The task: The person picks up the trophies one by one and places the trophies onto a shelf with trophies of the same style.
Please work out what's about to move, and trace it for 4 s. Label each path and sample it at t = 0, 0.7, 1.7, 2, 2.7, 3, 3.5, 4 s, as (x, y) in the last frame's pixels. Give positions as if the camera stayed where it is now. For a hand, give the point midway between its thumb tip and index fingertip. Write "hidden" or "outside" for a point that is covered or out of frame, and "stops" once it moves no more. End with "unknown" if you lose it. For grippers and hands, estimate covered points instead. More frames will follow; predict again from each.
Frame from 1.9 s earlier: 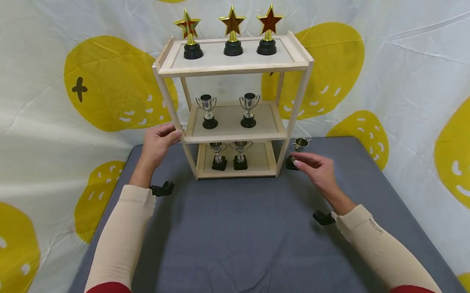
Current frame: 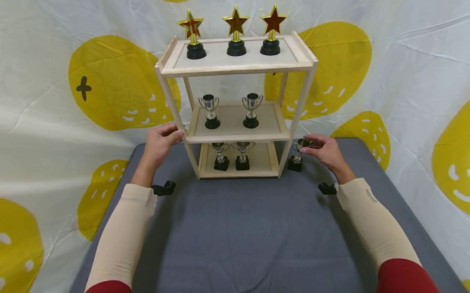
small silver cup trophy with square black base: (298, 155) (299, 159) (296, 169) (294, 172) (286, 177) (282, 178) (275, 176) (267, 171)
right hand: (308, 143) (308, 146) (306, 159) (304, 162) (296, 167) (291, 168) (283, 166) (276, 161)

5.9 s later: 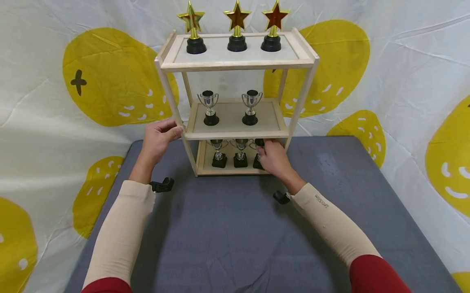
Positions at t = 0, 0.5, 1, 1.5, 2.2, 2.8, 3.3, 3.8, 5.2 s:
right hand: (265, 137) (263, 139) (265, 142) (265, 142) (261, 140) (236, 139) (221, 140) (215, 138) (236, 138)

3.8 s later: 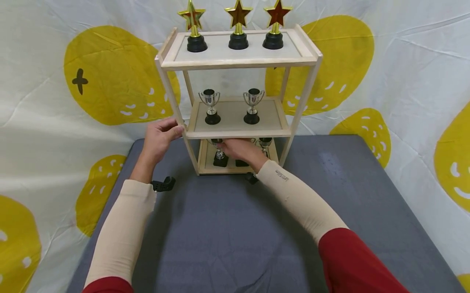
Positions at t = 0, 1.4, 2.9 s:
small silver cup trophy with square black base: (241, 162) (242, 152) (239, 153)
right hand: (217, 137) (237, 137) (257, 155)

